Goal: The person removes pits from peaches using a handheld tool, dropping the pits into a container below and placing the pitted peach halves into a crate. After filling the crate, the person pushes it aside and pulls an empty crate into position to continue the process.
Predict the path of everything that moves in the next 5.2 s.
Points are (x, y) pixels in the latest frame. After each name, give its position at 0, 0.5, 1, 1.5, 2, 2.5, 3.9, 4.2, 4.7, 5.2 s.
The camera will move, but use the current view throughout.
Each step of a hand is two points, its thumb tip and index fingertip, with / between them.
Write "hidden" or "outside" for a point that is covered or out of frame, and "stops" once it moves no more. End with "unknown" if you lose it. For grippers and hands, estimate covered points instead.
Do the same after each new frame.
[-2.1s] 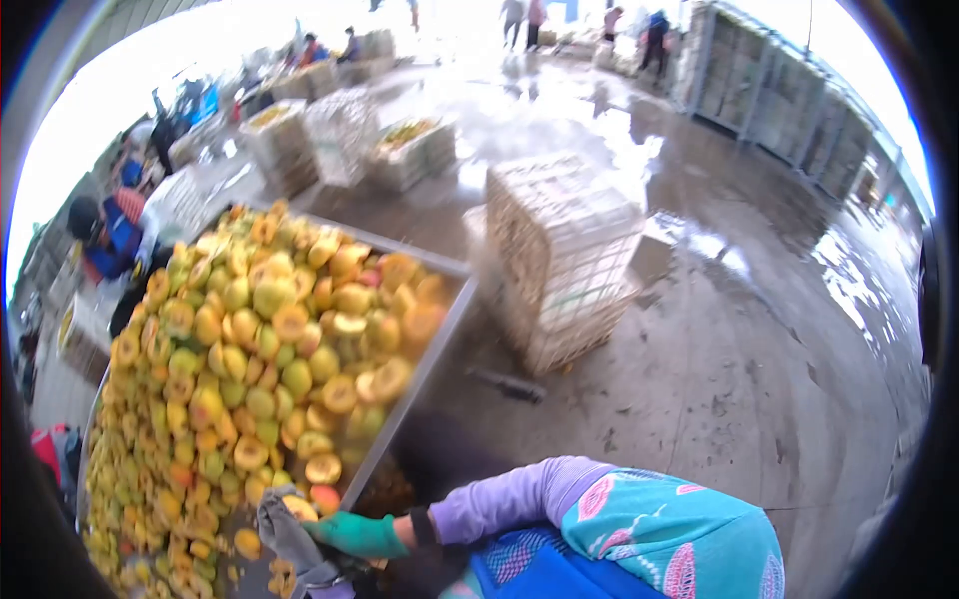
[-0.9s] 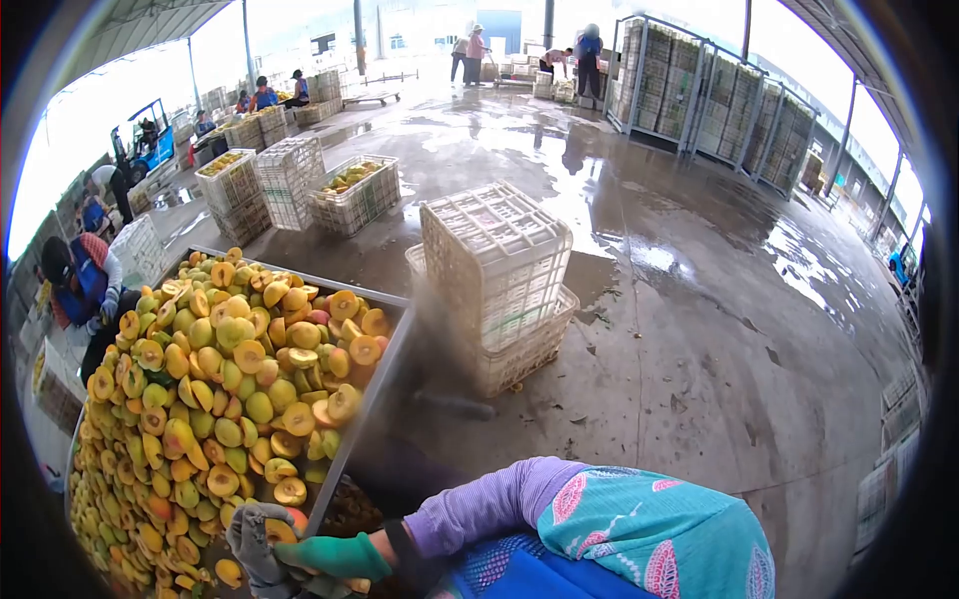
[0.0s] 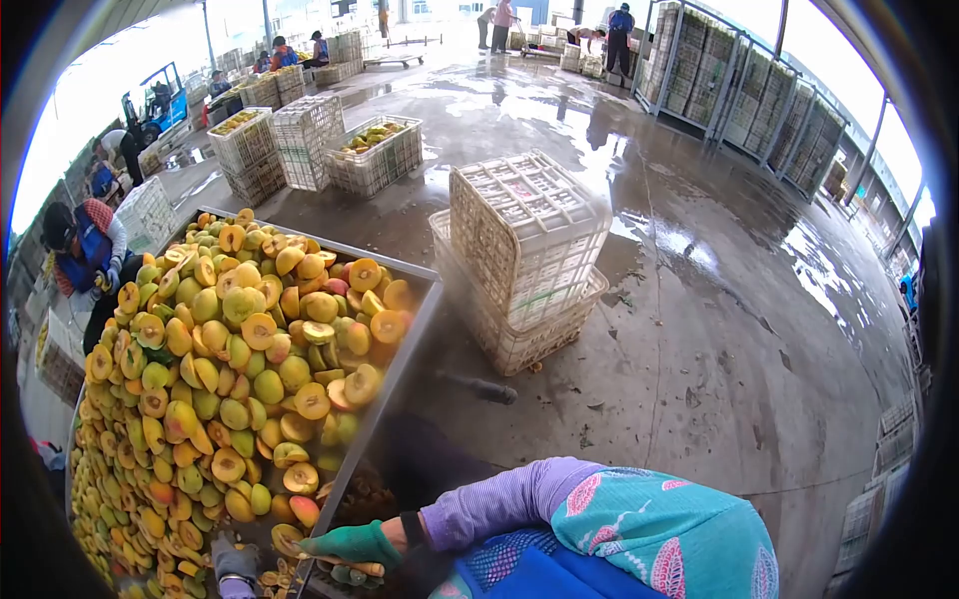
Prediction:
wooden-handled pitting tool: (345, 563) (362, 565) (323, 583) outside outside (397, 597) (387, 593) outside (374, 553) (326, 526)
yellow peach half: (257, 575) (284, 584) (308, 582) (319, 574) (324, 568) (316, 569) (336, 566) outside hidden hidden
left hand: (245, 549)/(222, 540) (279, 586)/(266, 564) (294, 580)/(287, 570) (293, 561)/(295, 554) (299, 554)/(300, 550) (285, 565)/(295, 556) (302, 554)/(330, 557) outside (291, 535)/(278, 526) (301, 527)/(289, 527)
right hand: (297, 543)/(335, 566) (315, 552)/(327, 566) (328, 594)/(337, 589) (333, 590)/outside (338, 598)/outside (328, 586)/(327, 589) (335, 579)/(354, 598) outside (327, 535)/(341, 552) (326, 536)/(337, 536)

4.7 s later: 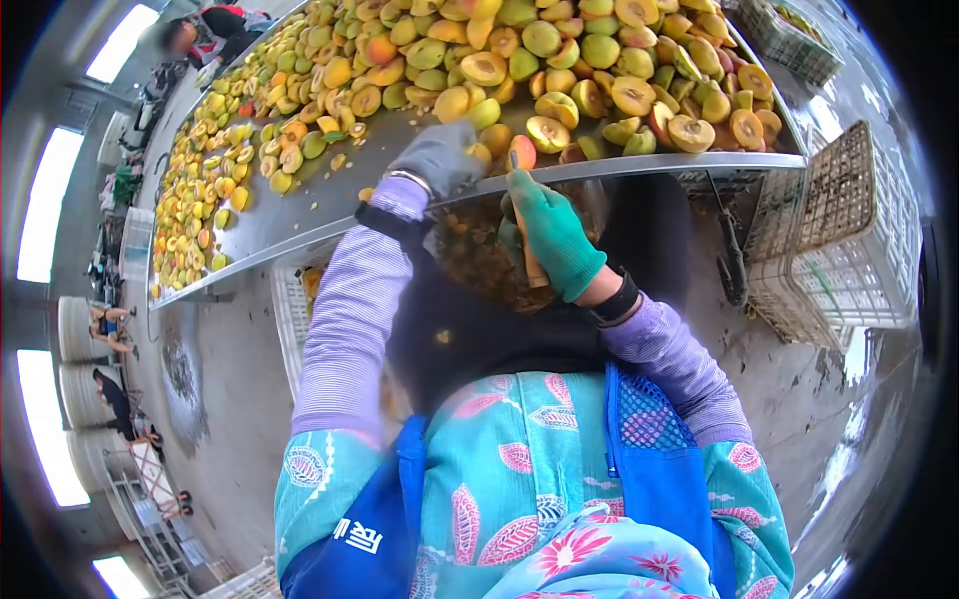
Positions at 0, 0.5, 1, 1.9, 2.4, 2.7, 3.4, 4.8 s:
wooden-handled pitting tool: (527, 240) (514, 175) (487, 183) (506, 303) (502, 293) (477, 257) (485, 220) (451, 164)
yellow peach half: (478, 156) (468, 154) (483, 171) (486, 193) (487, 197) (456, 182) hidden hidden
yellow peach half: (451, 105) (451, 105) (451, 105) (451, 105) (451, 105) (451, 105) (451, 105) (446, 151)
left hand: (461, 155)/(458, 139) (476, 161)/(464, 153) (479, 166)/(476, 139) (472, 158)/(490, 160) (490, 157)/(497, 172) (461, 150)/(479, 177) (342, 188)/(334, 185) (432, 131)/(447, 123)
right hand: (514, 177)/(500, 205) (506, 179)/(507, 195) (482, 198)/(500, 209) (467, 213)/(462, 240) (463, 203)/(455, 244) (443, 188)/(437, 229) (472, 175)/(461, 201) (449, 181)/(468, 181)

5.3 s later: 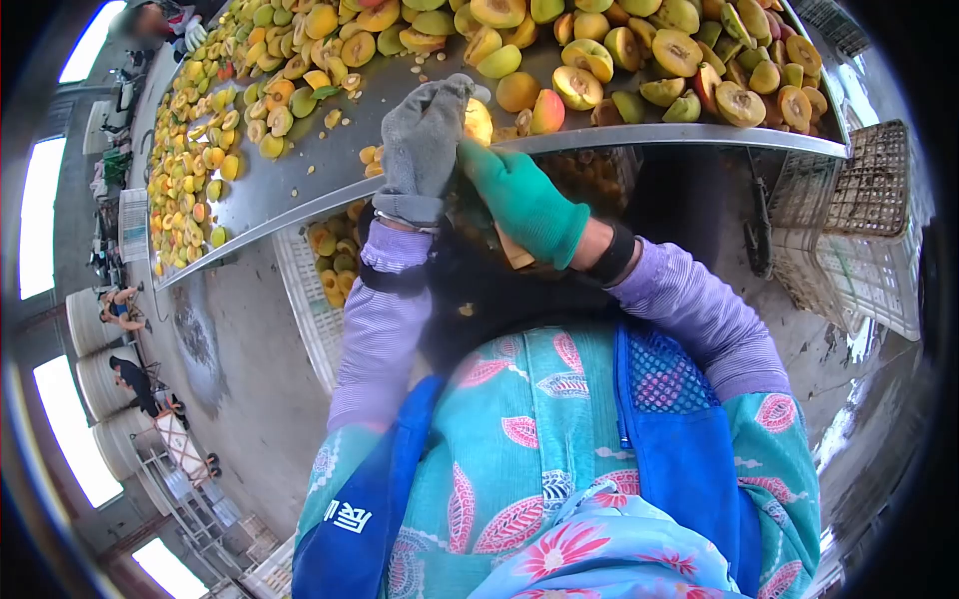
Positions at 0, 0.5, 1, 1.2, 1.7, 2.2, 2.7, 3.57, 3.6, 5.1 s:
wooden-handled pitting tool: (511, 246) (490, 237) (490, 216) (470, 240) (406, 291) (505, 216) (560, 164) (461, 143) (461, 144) (475, 248)
yellow peach half: (475, 123) (475, 135) (478, 133) (477, 144) (338, 221) hidden hidden hidden hidden hidden
yellow-green peach half: (499, 61) (499, 61) (499, 61) (499, 61) (499, 61) (499, 61) (467, 91) (446, 146) (446, 147) (446, 157)
left hand: (461, 88)/(479, 93) (462, 130)/(479, 101) (470, 86)/(486, 118) (476, 93)/(486, 122) (288, 203)/(327, 180) (344, 160)/(330, 151) (449, 107)/(471, 76) (431, 122)/(445, 104) (430, 122)/(444, 106) (444, 111)/(460, 117)
right hand: (462, 150)/(462, 183) (440, 169)/(428, 196) (450, 139)/(449, 189) (430, 146)/(424, 187) (351, 242)/(364, 284) (482, 157)/(475, 191) (529, 88)/(524, 108) (467, 171)/(498, 165) (465, 174)/(497, 166) (425, 173)/(423, 220)

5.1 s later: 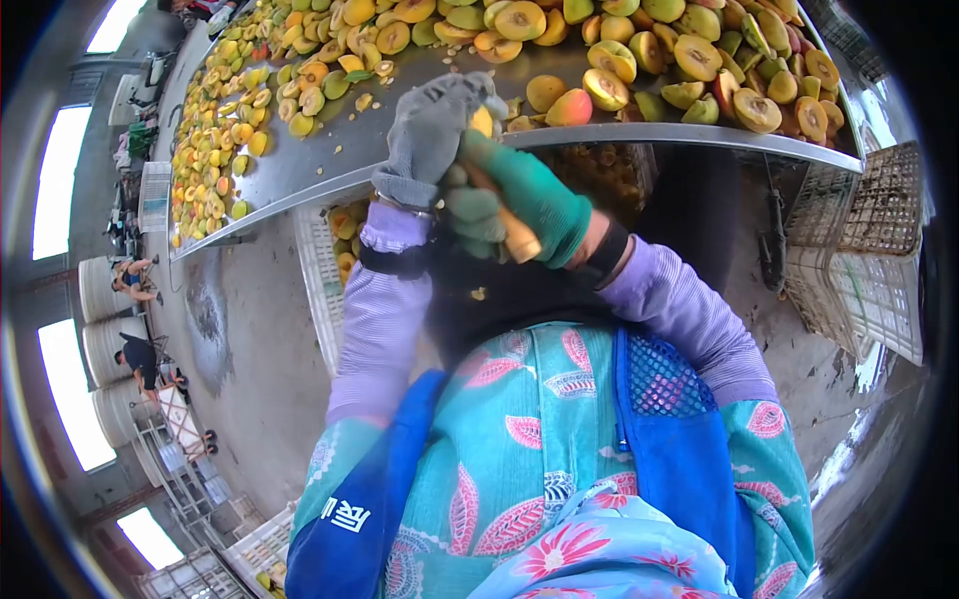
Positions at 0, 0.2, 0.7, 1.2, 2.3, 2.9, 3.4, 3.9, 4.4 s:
wooden-handled pitting tool: (501, 213) (499, 190) (607, 182) (518, 115) (499, 122) (504, 159) (509, 194) (535, 197) hidden
yellow-green peach half: (479, 123) (422, 115) hidden hidden hidden hidden hidden hidden hidden
orange-yellow peach half: (545, 93) (545, 93) (530, 100) (510, 109) (486, 124) (491, 139) (493, 114) hidden hidden
left hand: (481, 80)/(496, 90) (399, 107)/(420, 96) (545, 104)/(559, 80) (517, 103)/(515, 73) (453, 105)/(488, 85) (465, 100)/(489, 103) (481, 79)/(513, 103) (323, 194)/(317, 189) unknown
right hand: (458, 136)/(452, 181) (466, 120)/(463, 168) (603, 116)/(582, 145) (509, 157)/(517, 138) (497, 143)/(521, 151) (483, 163)/(496, 178) (487, 122)/(475, 165) (491, 124)/(490, 172) unknown

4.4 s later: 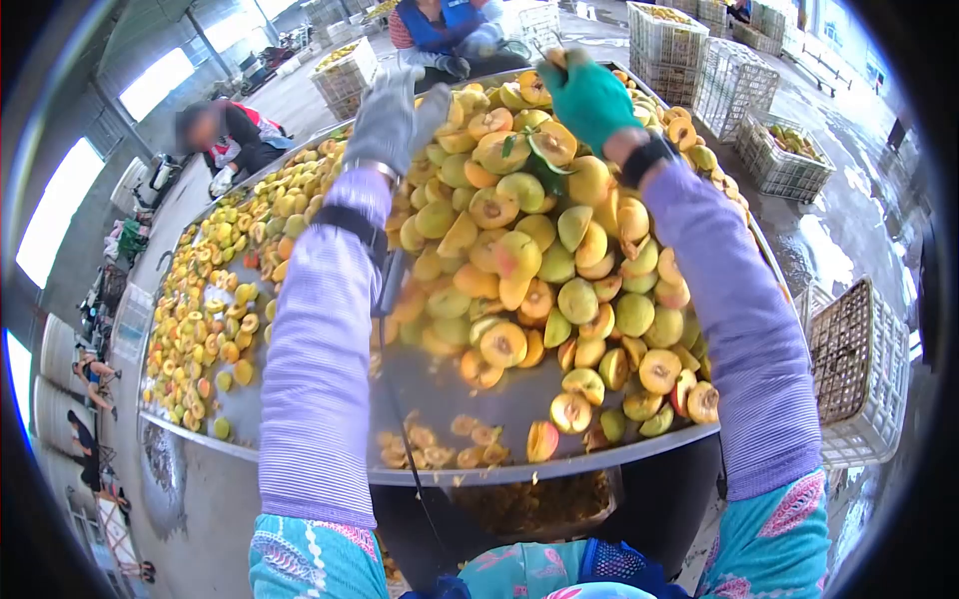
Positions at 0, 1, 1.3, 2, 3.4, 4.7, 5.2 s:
wooden-handled pitting tool: (551, 57) hidden hidden (580, 502) outside (477, 590) (498, 553)
yellow peach half: hidden hidden hidden (533, 483) (522, 527) (469, 537) hidden
left hand: (447, 92)/(414, 73) (425, 266)/(433, 246) (411, 325)/(409, 307) (537, 492)/(543, 456) (521, 518)/(533, 503) (465, 519)/(485, 525) (302, 449)/(291, 441)
right hand: (537, 62)/(560, 65) (443, 230)/(452, 213) (433, 272)/(442, 251) (577, 516)/(581, 502) (511, 559)/(495, 576) (464, 553)/(459, 584) (483, 522)/(476, 539)

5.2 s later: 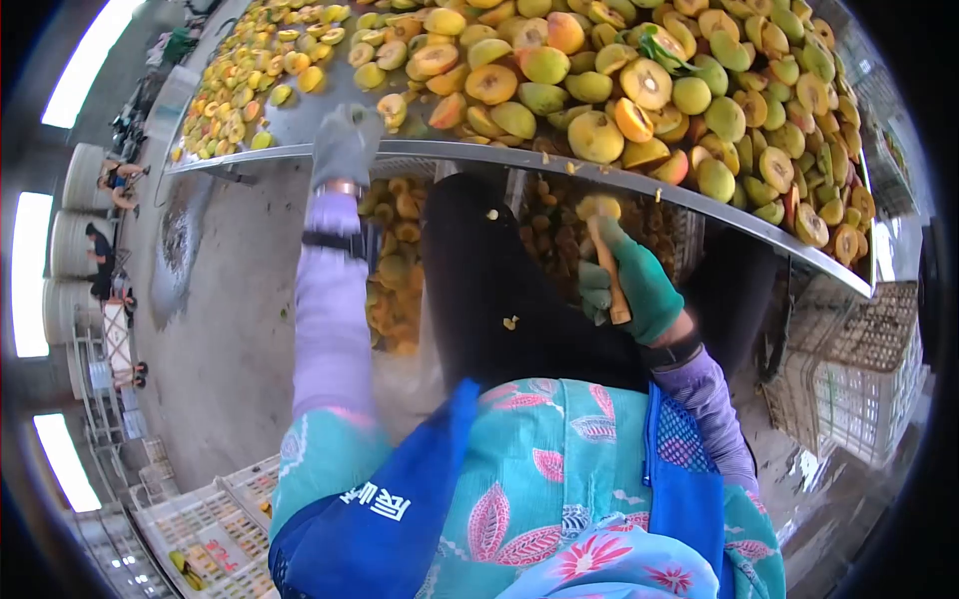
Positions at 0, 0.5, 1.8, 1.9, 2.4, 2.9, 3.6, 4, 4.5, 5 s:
wooden-handled pitting tool: (607, 270) (645, 252) (601, 229) (599, 229) (599, 235) (604, 233) (636, 297) (611, 284) (630, 194) (607, 193)
yellow peach half: (391, 111) (483, 153) (579, 207) (581, 214) (601, 215) (618, 215) (584, 201) hidden hidden hidden
yellow peach half: hidden hidden hidden hidden hidden hidden hidden hidden (514, 99) (590, 171)
left hand: (377, 115)/(361, 114) (477, 143)/(507, 134) (582, 209)/(584, 177) (583, 210)/(589, 185) (589, 192)/(600, 176) (618, 173)/(633, 181) (567, 159)/(595, 178) (525, 124)/(525, 108) (513, 106)/(527, 83) (573, 128)/(588, 121)
right hand: (606, 215)/(585, 242) (656, 201)/(620, 222) (599, 244)/(598, 259) (595, 244)/(592, 258) (591, 243)/(590, 242) (600, 238)/(587, 251) (649, 240)/(629, 277) (618, 235)/(599, 268) (626, 205)/(622, 217) (602, 215)/(599, 229)

